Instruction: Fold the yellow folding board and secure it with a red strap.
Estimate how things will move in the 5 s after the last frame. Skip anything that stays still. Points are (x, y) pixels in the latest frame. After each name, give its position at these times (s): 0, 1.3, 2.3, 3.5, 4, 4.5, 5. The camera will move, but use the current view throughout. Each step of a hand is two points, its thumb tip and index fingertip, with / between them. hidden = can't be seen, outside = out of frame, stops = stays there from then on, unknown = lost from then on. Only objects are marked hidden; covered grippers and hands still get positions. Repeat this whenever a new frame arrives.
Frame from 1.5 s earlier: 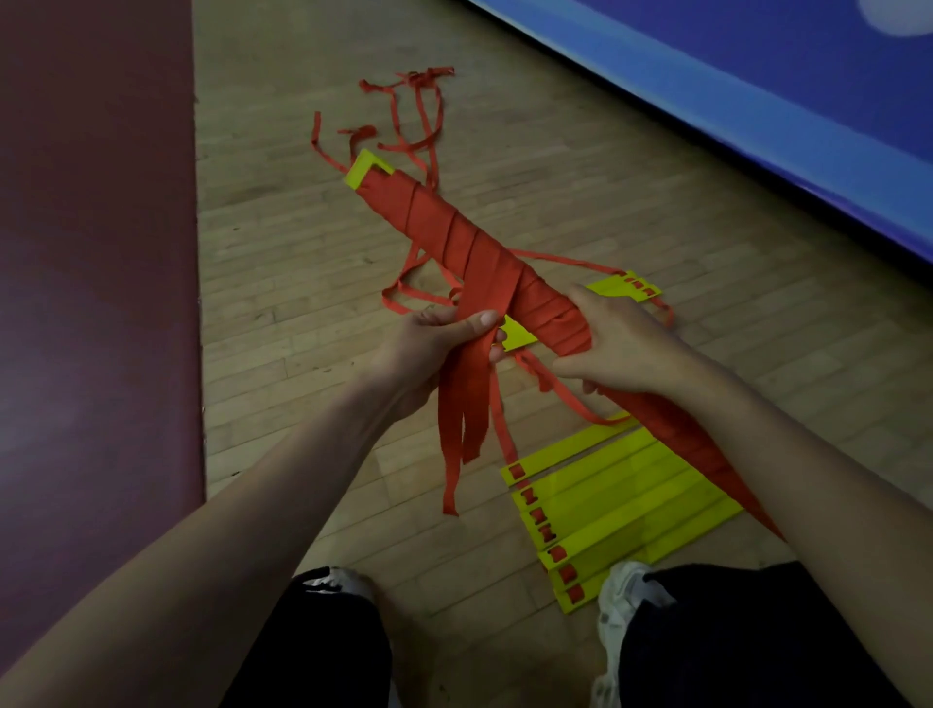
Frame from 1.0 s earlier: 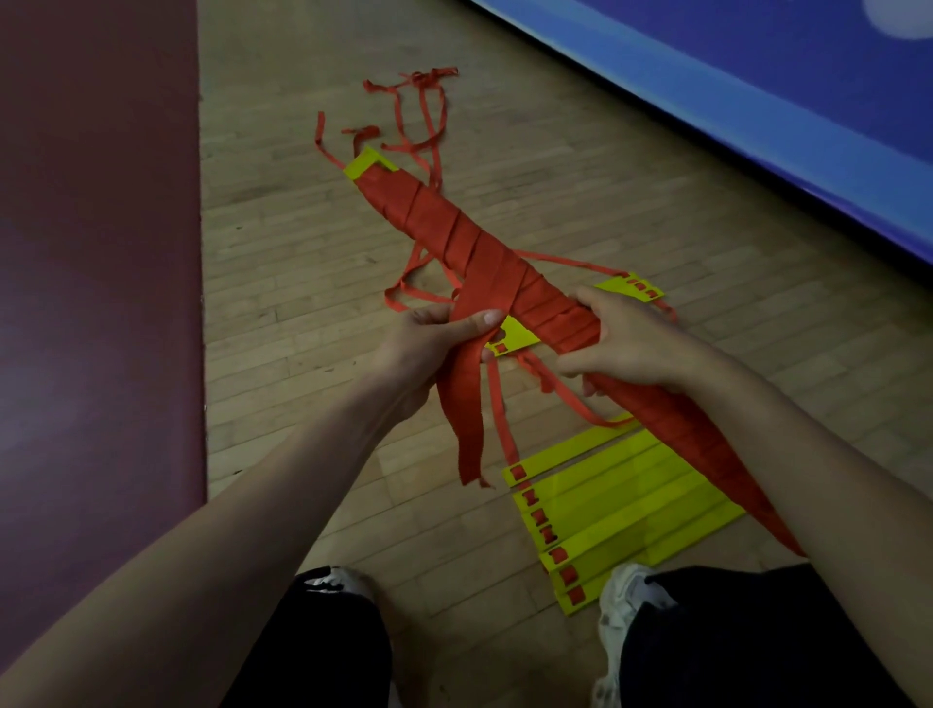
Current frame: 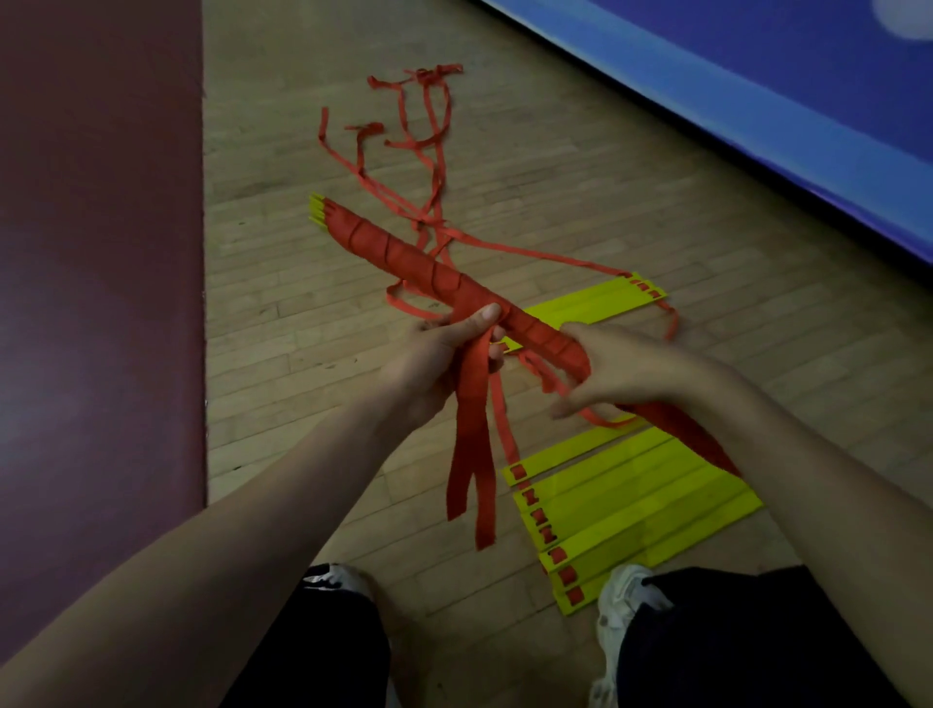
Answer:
yellow folding board wrapped in red strap: (513, 323) (543, 361) (532, 320) (524, 332) (532, 327) (536, 320) (538, 321)
left hand: (502, 312)/(506, 320) (511, 361)/(514, 381) (509, 325)/(501, 337) (513, 352)/(509, 359) (500, 346)/(501, 335) (496, 342)/(518, 345) (507, 359)/(526, 356)
right hand: (544, 415)/(558, 369) (562, 436)/(554, 383) (541, 349)/(539, 358) (542, 382)/(546, 317) (544, 383)/(555, 331) (554, 381)/(565, 326) (556, 381)/(562, 323)

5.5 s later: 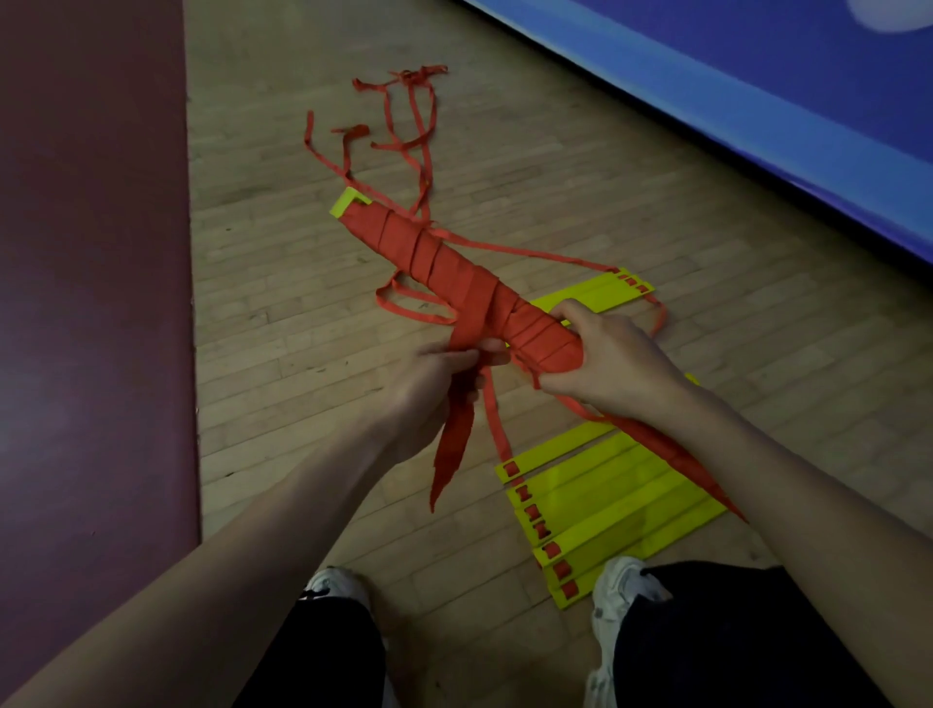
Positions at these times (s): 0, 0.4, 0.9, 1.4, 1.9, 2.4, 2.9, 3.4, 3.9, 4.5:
yellow folding board wrapped in red strap: (516, 323) (513, 323) (520, 311) (518, 311) (496, 318) (467, 322) (493, 309) (483, 299) (464, 301) (447, 305)
left hand: (477, 353)/(504, 354) (483, 342)/(510, 364) (483, 336)/(496, 340) (484, 340)/(491, 352) (481, 333)/(486, 333) (448, 329)/(455, 332) (470, 345)/(464, 349) (465, 323)/(467, 317) (462, 318)/(464, 309) (472, 332)/(464, 329)
right hand: (533, 377)/(539, 324) (533, 383)/(541, 324) (531, 367)/(540, 314) (527, 362)/(541, 329) (529, 347)/(483, 367) (522, 384)/(532, 333) (531, 381)/(549, 347) (519, 388)/(515, 362) (528, 391)/(486, 403) (501, 382)/(520, 322)

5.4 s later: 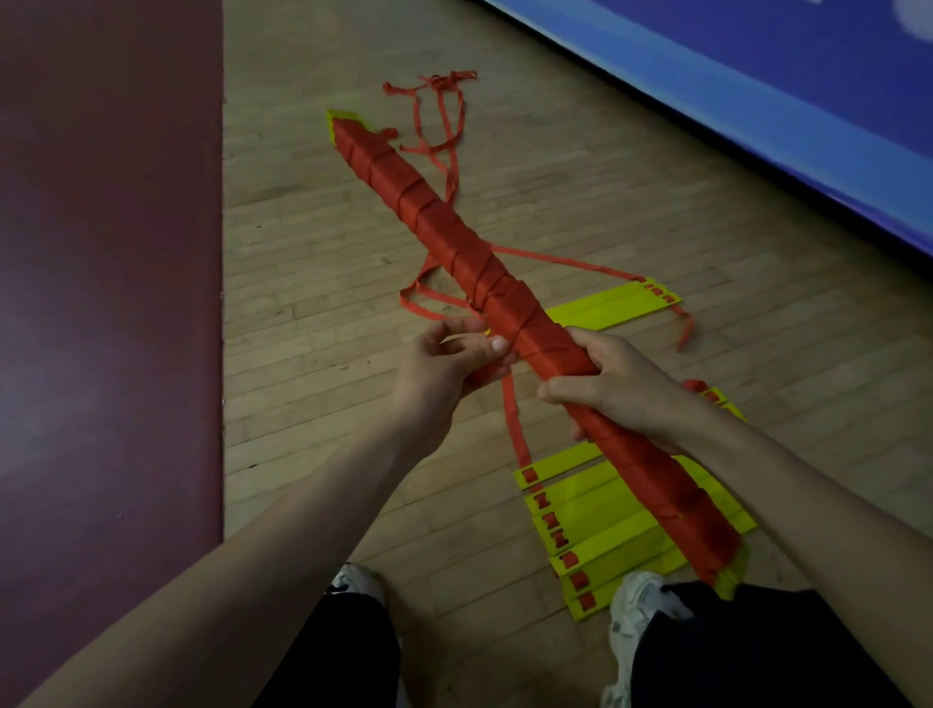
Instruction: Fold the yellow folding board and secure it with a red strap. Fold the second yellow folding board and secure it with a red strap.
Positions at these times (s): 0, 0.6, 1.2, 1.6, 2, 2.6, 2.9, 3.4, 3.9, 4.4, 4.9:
yellow folding board wrapped in red strap: (509, 309) (510, 329) (459, 293) (388, 326) (313, 423) (277, 485) (271, 483) stops
yellow slatted folding board with red straps: (630, 511) (630, 511) (630, 511) (630, 511) (630, 511) (630, 511) (630, 511) (630, 511) (660, 505) (578, 488) (538, 478)
left hand: (503, 345)/(489, 325) (513, 339)/(518, 338) (464, 297)/(469, 290) (387, 329)/(380, 320) (303, 421)/(304, 412) (261, 502)/(265, 485) (274, 445)/(273, 431) (484, 387)/(487, 379) (530, 484)/(540, 455) (444, 409)/(449, 406) (504, 496)/(481, 454)
right hand: (537, 392)/(528, 362) (523, 403)/(526, 373) (468, 303)/(476, 294) (394, 337)/(391, 329) (314, 427)/(317, 421) (287, 479)/(284, 479) (332, 436)/(326, 438) (528, 393)/(524, 380) (591, 512)/(597, 457) (509, 486)/(520, 438) (531, 470)/(534, 435)

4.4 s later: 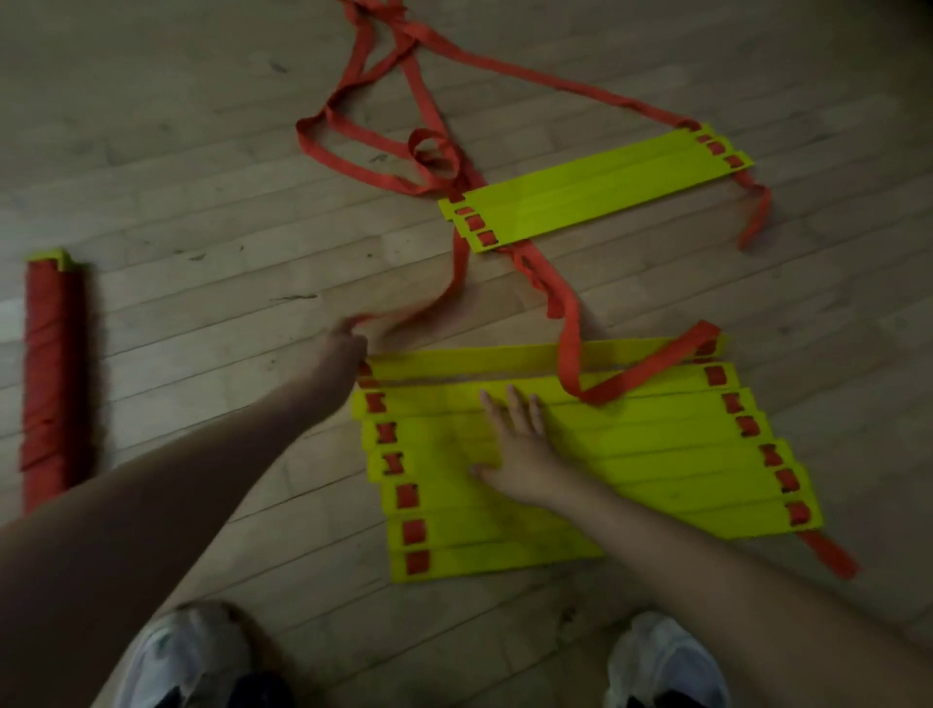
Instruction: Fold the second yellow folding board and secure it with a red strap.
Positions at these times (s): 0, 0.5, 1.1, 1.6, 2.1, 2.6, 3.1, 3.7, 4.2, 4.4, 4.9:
yellow slatted folding board with red straps: (569, 457) (508, 435) (455, 423) (457, 421) (462, 417) (459, 413) (453, 424) (450, 433) (450, 438) (447, 438) (438, 455)
left hand: (358, 343)/(368, 334) (453, 500)/(422, 415) (376, 430)/(325, 386) (344, 466)/(289, 458) (342, 436)/(338, 438) (343, 401)/(342, 411) (354, 419)/(353, 422) (362, 401)/(358, 408) (357, 426)/(360, 418) (354, 412)/(362, 406) (372, 419)/(361, 419)
right hand: (465, 465)/(487, 386) (502, 437)/(510, 380) (446, 498)/(447, 454) (439, 491)/(452, 457) (437, 476)/(455, 448) (443, 468)/(447, 462) (425, 469)/(434, 477) (421, 462)/(435, 452) (439, 455)/(449, 430) (434, 452)/(441, 438) (423, 452)/(425, 458)

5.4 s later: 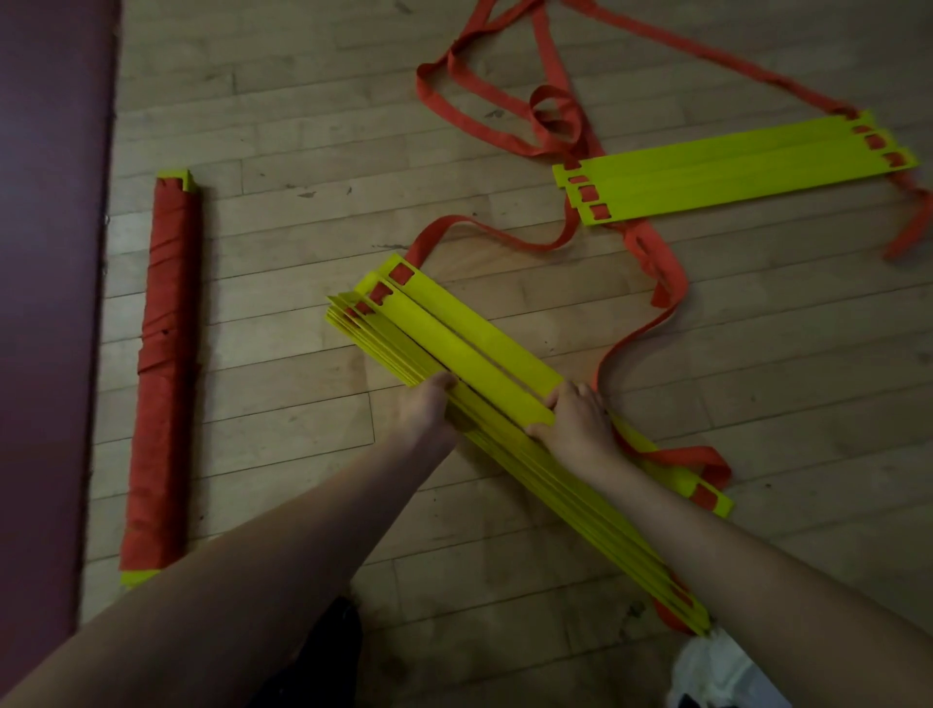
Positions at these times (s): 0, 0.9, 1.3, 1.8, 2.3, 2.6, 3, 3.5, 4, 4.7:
yellow slatted folding board with red straps: (513, 429) (501, 431) (503, 425) (466, 364) (455, 388) (452, 393) (453, 393) (466, 409) (481, 433) (515, 460)
left hand: (461, 380)/(449, 374) (471, 369)/(471, 368) (467, 352)/(463, 351) (451, 310)/(450, 313) (437, 333)/(435, 336) (435, 342)/(434, 347) (430, 342)/(429, 343) (462, 331)/(464, 345) (496, 380)/(489, 353) (536, 376)/(550, 419)
right hand: (526, 423)/(547, 400) (508, 411)/(514, 411) (480, 460)/(511, 407) (552, 355)/(579, 350) (572, 464)/(582, 436) (573, 419)/(577, 427) (554, 410)/(559, 408) (551, 349)/(530, 354) (536, 317)/(528, 318) (542, 262)/(513, 281)

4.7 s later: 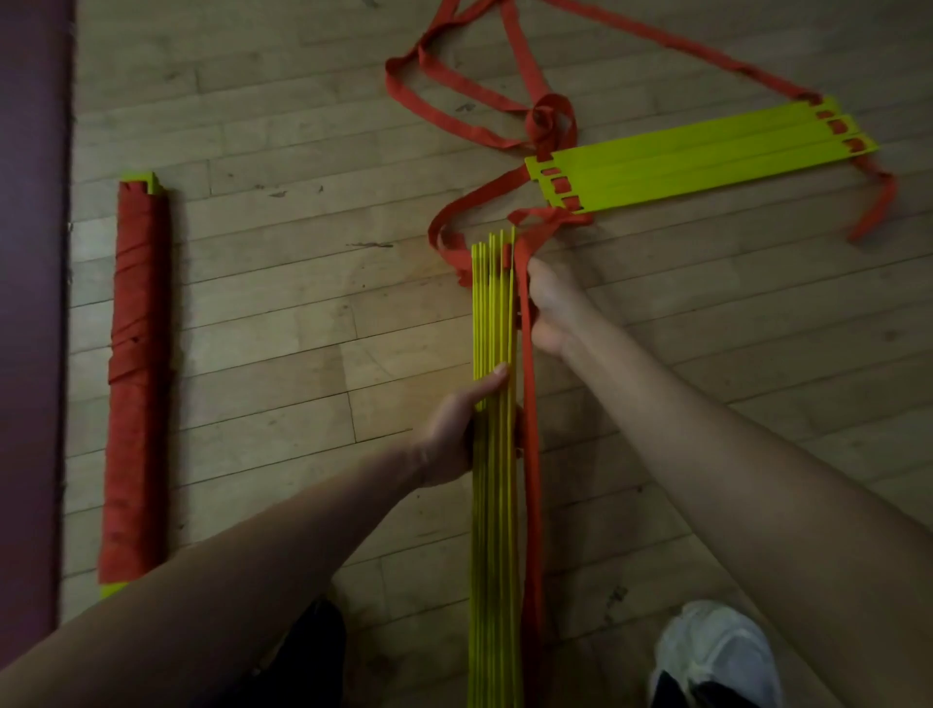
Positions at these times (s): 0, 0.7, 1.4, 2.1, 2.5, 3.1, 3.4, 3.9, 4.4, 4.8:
yellow slatted folding board with red straps: (494, 453) (463, 456) (431, 457) (407, 414) (394, 404) (421, 322) (426, 340) (421, 362) (441, 372) (464, 299)
left hand: (512, 369)/(528, 410) (486, 350)/(482, 361) (445, 349)/(439, 354) (412, 311)/(412, 319) (396, 295)/(396, 305) (503, 203)/(497, 218) (507, 241)/(501, 256) (515, 285)/(508, 271) (517, 261)/(520, 288) (590, 180)/(573, 206)
right hand: (514, 255)/(487, 275) (498, 232)/(502, 241) (476, 303)/(495, 257) (398, 226)/(394, 216) (443, 241)/(451, 238) (541, 161)/(546, 162) (501, 248)/(496, 226) (506, 252)/(506, 229) (526, 192)/(551, 169) (632, 87)/(661, 80)

